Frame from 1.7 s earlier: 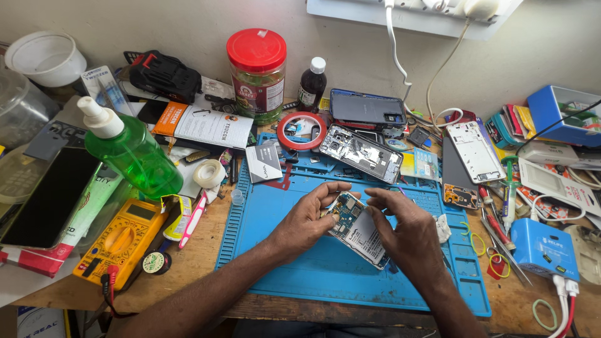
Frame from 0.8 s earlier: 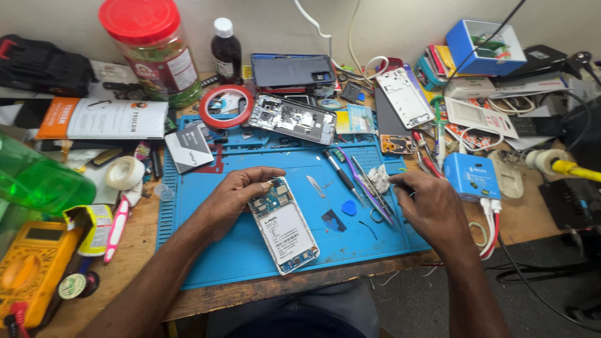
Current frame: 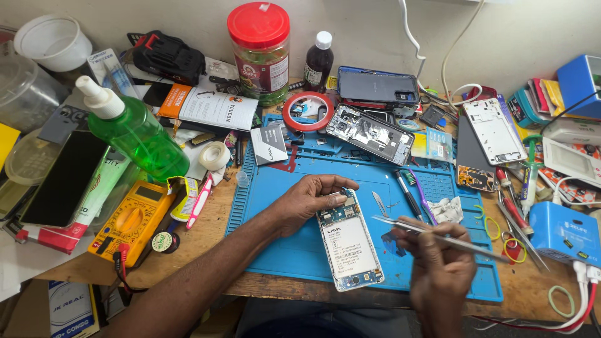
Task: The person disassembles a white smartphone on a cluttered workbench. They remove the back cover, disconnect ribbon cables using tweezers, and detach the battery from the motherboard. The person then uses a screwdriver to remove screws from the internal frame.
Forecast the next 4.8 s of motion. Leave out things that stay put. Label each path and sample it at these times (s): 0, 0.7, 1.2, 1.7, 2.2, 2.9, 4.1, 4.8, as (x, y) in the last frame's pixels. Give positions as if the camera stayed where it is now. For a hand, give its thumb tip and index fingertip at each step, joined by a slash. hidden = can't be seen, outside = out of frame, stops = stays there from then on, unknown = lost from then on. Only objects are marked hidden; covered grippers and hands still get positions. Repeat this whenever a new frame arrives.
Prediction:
opened white smartphone: (349, 240) (346, 239) (345, 239) (346, 238) (348, 238) (349, 240) (347, 240) (331, 232)
long metal tweezers: (441, 239) (393, 266) (386, 260) (384, 258) (390, 256) (396, 256) (394, 224) (482, 255)
left hand: (347, 201)/(358, 188) (343, 198)/(353, 188) (343, 198)/(353, 188) (344, 196)/(354, 187) (344, 198)/(354, 186) (345, 200)/(356, 189) (344, 199)/(353, 189) (341, 191)/(344, 189)
right hand: (426, 233)/(431, 226) (378, 257)/(379, 242) (374, 255)/(374, 240) (371, 253)/(371, 226) (381, 249)/(378, 223) (397, 250)/(383, 225) (370, 208)/(374, 200) (550, 269)/(459, 210)

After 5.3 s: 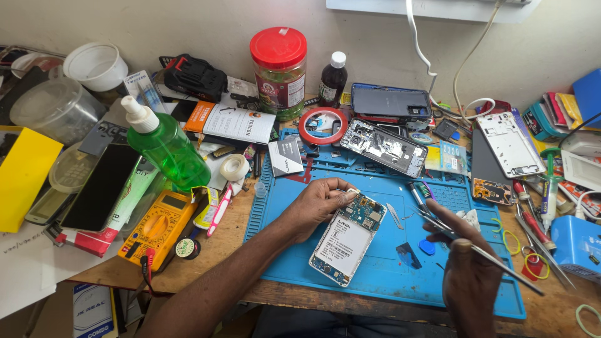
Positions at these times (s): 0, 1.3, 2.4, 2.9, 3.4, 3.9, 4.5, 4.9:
long metal tweezers: (481, 252) (395, 257) (416, 249) (409, 258) (397, 261) (396, 265) (423, 238) (394, 220)
right hand: (458, 236)/(441, 207) (372, 243)/(371, 230) (388, 241)/(390, 225) (385, 253)/(383, 236) (378, 249)/(370, 239) (375, 247)/(369, 241) (400, 228)/(399, 218) (363, 226)/(372, 201)

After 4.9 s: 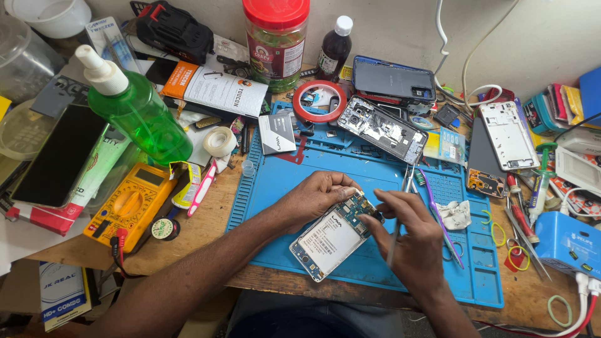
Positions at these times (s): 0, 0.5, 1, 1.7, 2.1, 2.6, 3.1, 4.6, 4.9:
opened white smartphone: (336, 237) (336, 236) (320, 227) (324, 228) (323, 222) (333, 219) stops
long metal tweezers: (400, 216) (408, 212) (501, 259) (511, 275) (484, 265) hidden hidden (490, 243) (490, 243)
black precision screwdriver: (422, 198) (422, 198) (422, 198) (422, 198) (422, 198) (434, 201) (434, 174) (401, 180) (396, 179)
left hand: (351, 190)/(359, 196) (353, 191)/(362, 195) (351, 194)/(349, 196) (345, 261)/(349, 203) (339, 247)/(350, 201) (366, 192)/(373, 170) (365, 172)/(373, 167) (379, 192)/(398, 157) (388, 212)/(413, 163)
right hand: (365, 220)/(377, 193) (377, 198)/(375, 189) (477, 236)/(482, 213) (472, 251)/(482, 250) (465, 253)/(480, 226) (430, 218)/(436, 204) (421, 184)/(438, 157) (391, 189)/(402, 160) (386, 189)/(396, 158)

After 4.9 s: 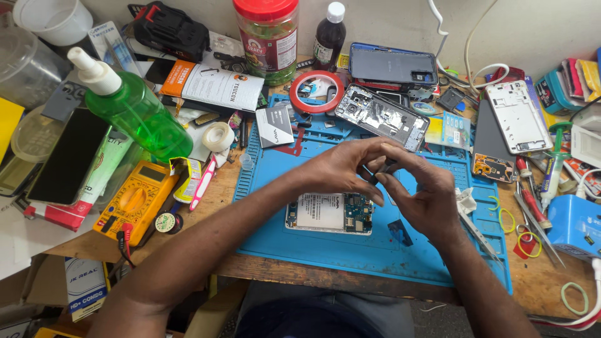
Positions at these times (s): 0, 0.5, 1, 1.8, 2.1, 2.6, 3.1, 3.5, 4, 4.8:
black precision screwdriver: (385, 169) (387, 168) (386, 167) (390, 170) (397, 165) (428, 158) (442, 149) (393, 171) (390, 172) (384, 174)
left hand: (381, 204)/(407, 152) (374, 192)/(390, 146) (373, 187)/(388, 160) (362, 183)/(363, 185) (363, 186)/(362, 185) (364, 195)/(362, 193) (366, 189)/(368, 187) (359, 184)/(360, 184) (360, 181)/(360, 179) (358, 189)/(367, 174)
right hand: (378, 180)/(385, 147) (378, 187)/(389, 148) (376, 191)/(392, 149) (379, 187)/(400, 139) (385, 181)/(415, 130) (409, 168)/(462, 120) (420, 160)/(483, 112) (382, 186)/(404, 142) (381, 186)/(401, 143) (381, 188)/(393, 146)

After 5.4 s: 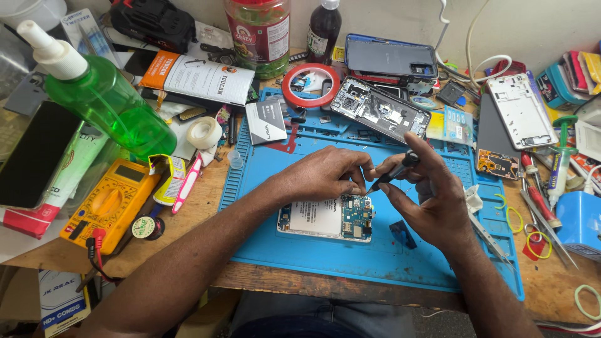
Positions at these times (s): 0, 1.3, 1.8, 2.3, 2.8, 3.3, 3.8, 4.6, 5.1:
black precision screwdriver: (393, 173) (442, 153) (448, 158) (401, 222) (403, 220) (400, 225) (400, 225) (391, 222) (397, 220)
left hand: (359, 190)/(368, 176) (355, 164)/(362, 155) (351, 158)/(360, 151) (331, 248)/(345, 195) (333, 247)/(347, 192) (332, 247)/(348, 192) (332, 248)/(349, 189) (343, 244)/(365, 188) (387, 256)/(427, 187)
right hand: (383, 189)/(405, 135) (420, 165)/(494, 117) (425, 172)/(496, 126) (393, 230)/(431, 204) (389, 231)/(427, 205) (381, 237)/(426, 215) (382, 236)/(426, 214) (380, 237)/(407, 209) (392, 224)/(408, 202)

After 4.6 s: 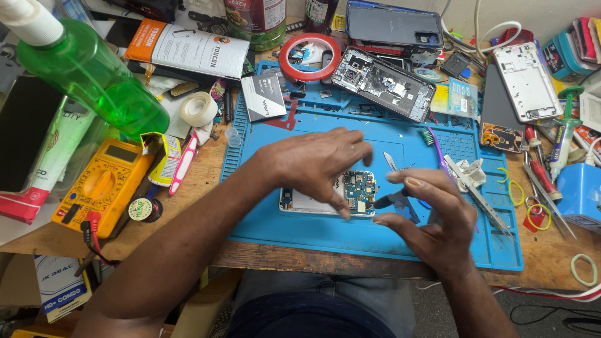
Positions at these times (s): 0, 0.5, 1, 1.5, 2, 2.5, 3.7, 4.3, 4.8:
opened white smartphone: (327, 193) (327, 193) (327, 193) (327, 193) (327, 193) (327, 193) (327, 193) (342, 194) (343, 197)
black precision screwdriver: (393, 198) (399, 196) (396, 190) (398, 189) (399, 190) (426, 183) (462, 189) (461, 202) (449, 222)
left hand: (342, 222)/(364, 164) (389, 233)/(431, 161) (389, 222)/(426, 161) (385, 219)/(427, 158) (380, 214)/(415, 160) (376, 169)/(378, 162) (349, 133)/(360, 129) (336, 227)/(347, 163) (332, 222)/(349, 169)
right hand: (380, 214)/(410, 184) (393, 200)/(412, 177) (389, 205)/(407, 174) (394, 203)/(409, 168) (390, 205)/(413, 166) (407, 196)/(469, 148) (446, 198)/(496, 146) (462, 212)/(472, 183) (496, 231)/(500, 213)

